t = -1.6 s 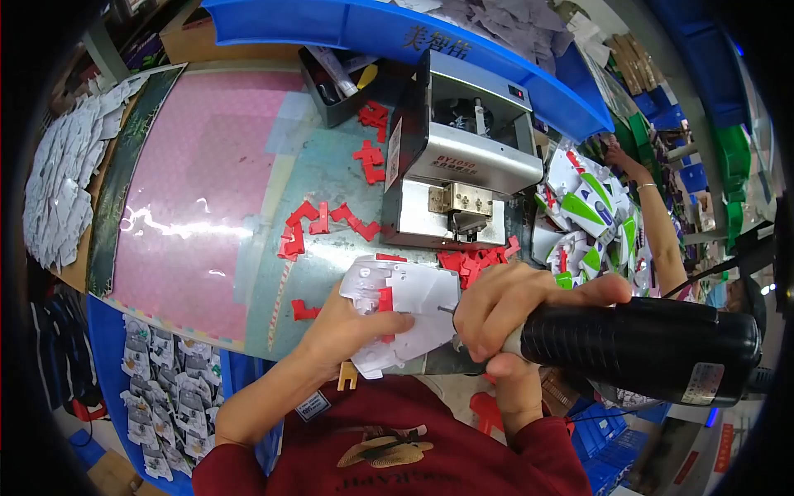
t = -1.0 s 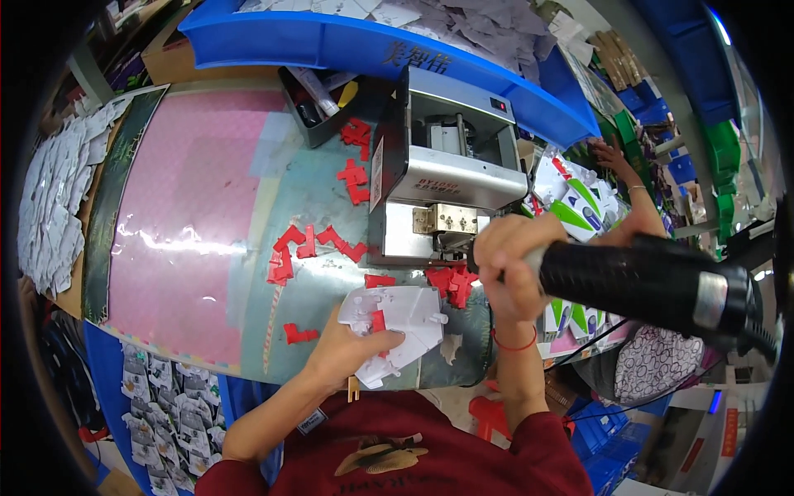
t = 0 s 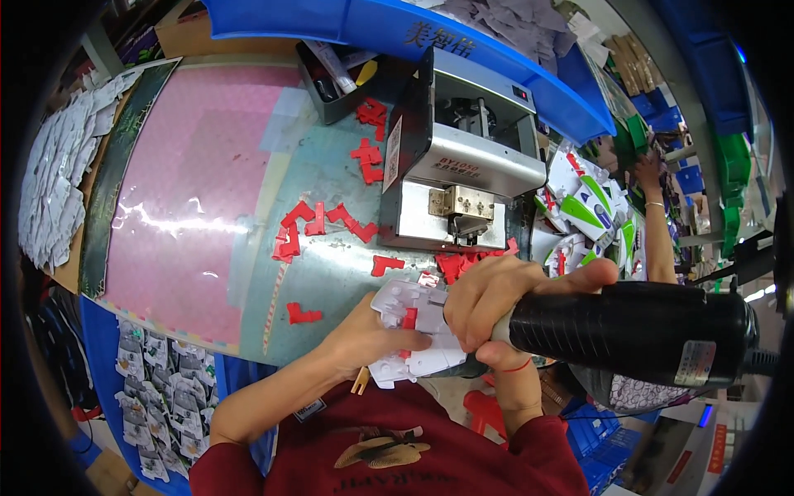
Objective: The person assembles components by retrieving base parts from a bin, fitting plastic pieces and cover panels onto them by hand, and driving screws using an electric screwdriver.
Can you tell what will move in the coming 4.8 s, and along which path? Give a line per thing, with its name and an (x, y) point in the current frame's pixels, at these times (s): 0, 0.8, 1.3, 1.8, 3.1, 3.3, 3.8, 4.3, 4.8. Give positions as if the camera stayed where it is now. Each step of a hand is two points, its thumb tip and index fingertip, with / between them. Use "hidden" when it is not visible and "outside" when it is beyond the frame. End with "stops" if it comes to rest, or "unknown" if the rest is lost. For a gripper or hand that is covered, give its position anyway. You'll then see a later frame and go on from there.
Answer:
black electric screwdriver: (608, 331) (605, 379) (623, 251) (613, 303) (573, 275) (560, 246) (563, 258) stops
white and green toy shell with cover: (417, 331) (421, 328) (409, 311) (401, 296) (395, 314) (413, 335) (484, 380) (644, 282) hidden
left hand: (428, 342)/(432, 307) (434, 346)/(437, 315) (416, 325)/(414, 292) (413, 306)/(404, 276) (406, 337)/(401, 268) (420, 366)/(426, 286) (460, 406)/(502, 356) (428, 362)/(439, 312) (237, 314)/(248, 268)
right hand: (485, 369)/(522, 328) (471, 387)/(644, 334) (504, 233)/(515, 229) (514, 356)/(515, 335) (559, 290)/(572, 251) (556, 278)/(578, 255) (514, 368)/(508, 348) (646, 300)/(642, 292) (648, 354)/(659, 341)

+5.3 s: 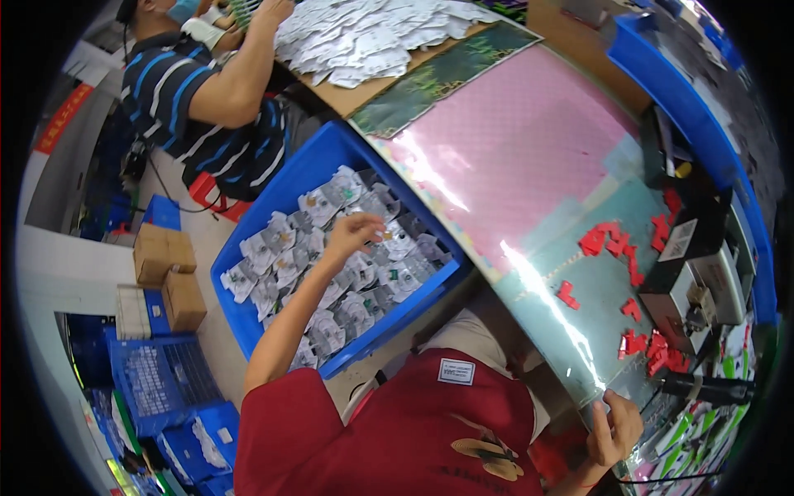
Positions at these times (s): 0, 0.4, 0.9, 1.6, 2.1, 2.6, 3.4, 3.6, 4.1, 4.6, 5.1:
white and grey toy base shell: hidden hidden (381, 267) (586, 345) (606, 363) (617, 352) (611, 352) (609, 351) (585, 290) (590, 293) (596, 314)
red L-shaped plastic piece: hidden hidden hidden hidden hidden hidden hidden hidden (662, 349) (638, 342) (643, 367)
left hand: (375, 228)/(380, 224) (382, 276)/(379, 268) (352, 252)/(352, 251) (549, 333)/(563, 317) (576, 400)/(601, 356) (580, 395)/(599, 346) (583, 390)/(596, 369) (587, 391)/(598, 368) (573, 322)/(582, 299) (580, 333)/(584, 290) (588, 355)/(587, 315)
right hand: (599, 413)/(599, 402) (590, 400)/(582, 387) (577, 394)/(568, 380) (612, 361)/(633, 325) (634, 369)/(652, 329) (599, 394)/(636, 370) (545, 427)/(558, 420) (549, 424)/(559, 420) (636, 403)/(640, 393) (623, 372)/(630, 354) (629, 382)/(645, 376)

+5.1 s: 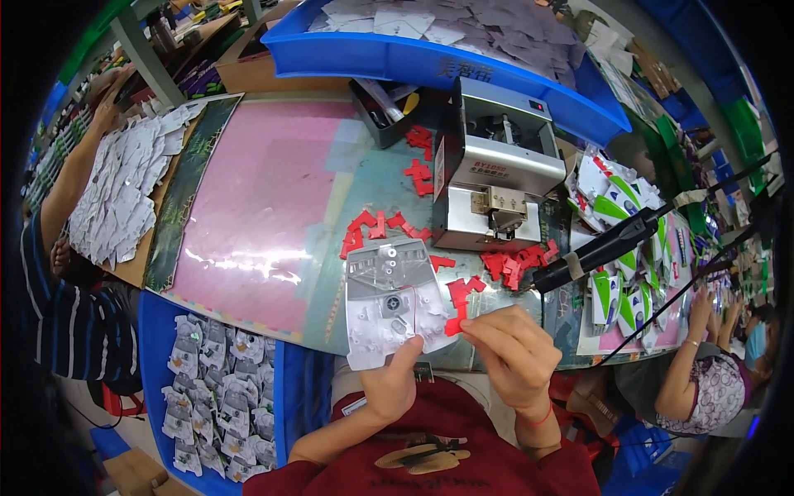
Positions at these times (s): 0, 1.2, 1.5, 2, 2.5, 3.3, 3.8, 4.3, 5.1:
white and grey toy base shell: (393, 304) (396, 321) (379, 324) (345, 354) (373, 379) (431, 401) (437, 395) (434, 378) (427, 345)
red L-shaped plastic piece: (457, 322) (411, 326) (393, 333) (350, 369) (367, 391) (422, 415) (429, 409) (426, 391) (417, 360)
red L-shaped plastic piece: (378, 227) (378, 227) (378, 227) (378, 227) (376, 238) (427, 391) (435, 384) (425, 370) (416, 331)
left hand: (414, 340)/(387, 310) (415, 358)/(411, 342) (382, 354)/(374, 334) (331, 372)/(320, 336) (351, 389)/(359, 357) (413, 407)/(434, 372) (417, 394)/(433, 364) (412, 377)/(428, 357) (402, 349)/(415, 317)
right hand: (468, 335)/(470, 325) (435, 367)/(430, 341) (410, 366)/(398, 350) (413, 324)/(395, 308) (387, 245)/(381, 236) (431, 381)/(426, 377) (437, 374)/(430, 372) (432, 362)/(428, 355) (452, 33)/(445, 20)

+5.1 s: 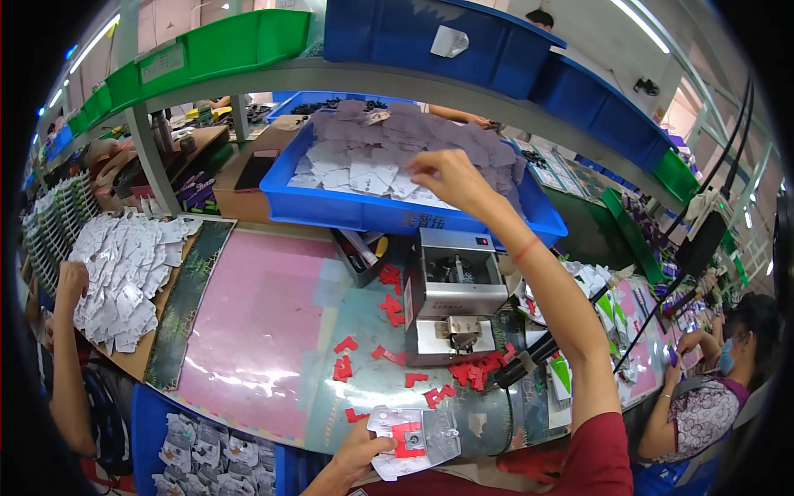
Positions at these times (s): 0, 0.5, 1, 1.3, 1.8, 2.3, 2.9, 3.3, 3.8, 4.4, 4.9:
white and grey toy base shell: (414, 440) (401, 437) (396, 436) (398, 435) (424, 449) (429, 457) (423, 459) (399, 432) (415, 428) (453, 432) (460, 433)
red L-shaped plastic piece: (408, 453) (395, 448) (392, 447) (393, 448) (418, 461) (425, 469) (418, 471) (401, 442) (421, 438) (451, 444) (459, 447)
red L-shaped plastic piece: (404, 430) (390, 425) (385, 423) (388, 425) (411, 441) (415, 450) (407, 451) (389, 420) (415, 419) (443, 422) (446, 424)
white plastic cover panel: hidden hidden hidden (398, 157) (283, 306) (278, 350) (303, 373) (431, 392) (447, 416) (476, 425) (491, 424)
pair of white plastic cover panels: hidden hidden hidden (418, 175) (317, 318) (296, 329) stops
left hand: (394, 446)/(402, 420) (380, 441)/(388, 418) (378, 439)/(385, 419) (379, 439)/(387, 418) (404, 456)/(417, 434) (413, 463)/(424, 436) (407, 465)/(418, 439) (386, 440)/(391, 415) (413, 433)/(414, 408) (443, 435)/(447, 405) (451, 436)/(457, 410)
right hand: (415, 185)/(410, 172) (389, 169)/(411, 146) (393, 166)/(403, 152) (416, 156)/(417, 147) (304, 299)/(297, 284) (312, 344)/(297, 325) (337, 371)/(325, 362) (455, 402)/(447, 365) (475, 424)/(462, 395) (497, 419)/(494, 412) (508, 423)/(505, 416)

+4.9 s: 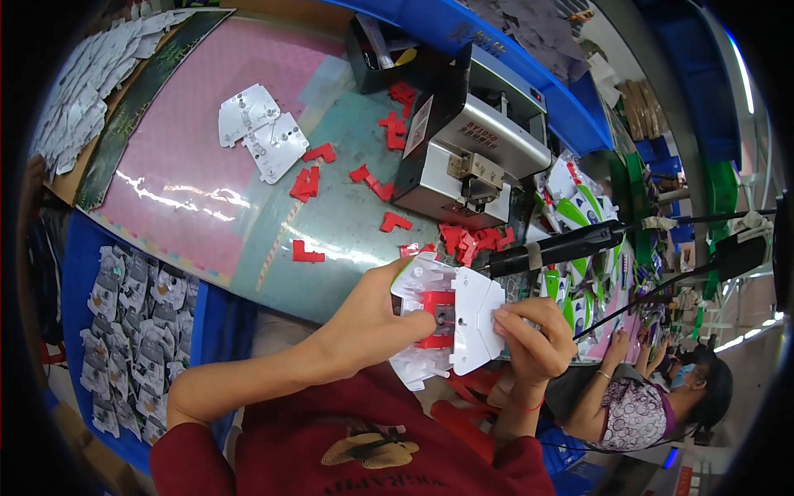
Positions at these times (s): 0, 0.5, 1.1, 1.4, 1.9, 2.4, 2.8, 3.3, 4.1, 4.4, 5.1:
black electric screwdriver: (556, 249) (556, 249) (556, 249) (556, 249) (556, 249) (556, 249) (558, 248) (610, 238) (616, 209) (630, 208) (610, 246)
white and grey toy base shell: (440, 320) (436, 322) (412, 325) (410, 323) (404, 314) (396, 307) (393, 304) (383, 283) (382, 258) (384, 257) (388, 262)
red L-shaped plastic piece: (433, 340) (428, 342) (404, 342) (402, 337) (393, 329) hidden hidden hidden hidden hidden hidden
red L-shaped plastic piece: (435, 300) (431, 302) (405, 309) (401, 309) (391, 303) (383, 293) (379, 291) (367, 274) (368, 250) (371, 251) (377, 253)
white plastic cover panel: (478, 320) (470, 323) (440, 325) (436, 319) (429, 310) (421, 307) (416, 306) (405, 282) (404, 254) (405, 252) (411, 258)
left hand: (429, 320)/(442, 285) (427, 320)/(438, 288) (399, 331)/(410, 291) (398, 331)/(409, 291) (392, 324)/(401, 286) (405, 320)/(406, 285) (402, 319)/(400, 278) (393, 299)/(389, 261) (393, 270)/(390, 238) (396, 270)/(394, 240) (403, 274)/(396, 247)
right hand: (495, 326)/(502, 315) (490, 328)/(492, 319) (436, 383)/(445, 288) (414, 376)/(440, 284) (410, 361)/(431, 280) (419, 342)/(456, 274) (527, 265)/(556, 255) (540, 231)/(551, 208) (506, 193)/(516, 190) (514, 176)/(523, 179) (485, 256)/(485, 254)

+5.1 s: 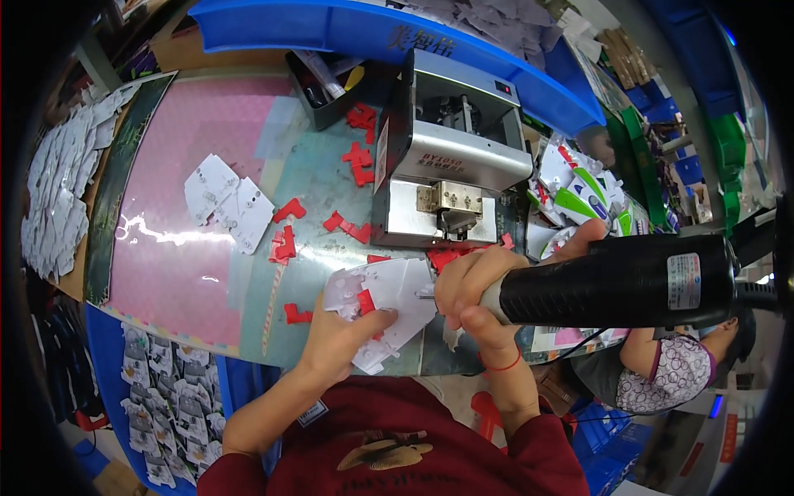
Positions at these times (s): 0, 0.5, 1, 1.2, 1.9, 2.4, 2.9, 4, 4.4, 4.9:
black electric screwdriver: (602, 285) (615, 348) (618, 367) (628, 319) (610, 258) (598, 342) (634, 249) (578, 373) (586, 271) (563, 248)
white and grey toy base shell: (378, 308) (386, 314) (392, 321) (394, 311) (406, 322) (412, 332) (394, 307) (396, 308) (374, 307) (417, 349)
red L-shaped plastic piece: (366, 301) (372, 307) (380, 311) (381, 302) (393, 313) (403, 323) (381, 299) (384, 299) (355, 301) hidden
white plastic cover panel: (401, 299) (410, 308) (418, 316) (418, 303) (426, 320) (429, 336) (414, 299) (419, 302) (396, 299) (443, 344)
left hand: (394, 318)/(385, 289) (403, 329)/(397, 293) (408, 336)/(407, 299) (406, 323)/(406, 289) (413, 334)/(416, 300) (425, 347)/(430, 313) (403, 324)/(400, 289) (408, 319)/(402, 286) (385, 318)/(377, 284) (421, 367)/(449, 317)
right hand: (458, 316)/(463, 305) (464, 369)/(492, 333) (472, 381)/(645, 309) (462, 345)/(528, 295) (480, 301)/(486, 291) (461, 376)/(476, 354) (503, 235)/(517, 224) (442, 398)/(459, 379) (540, 289)/(565, 238) (560, 292)/(604, 260)

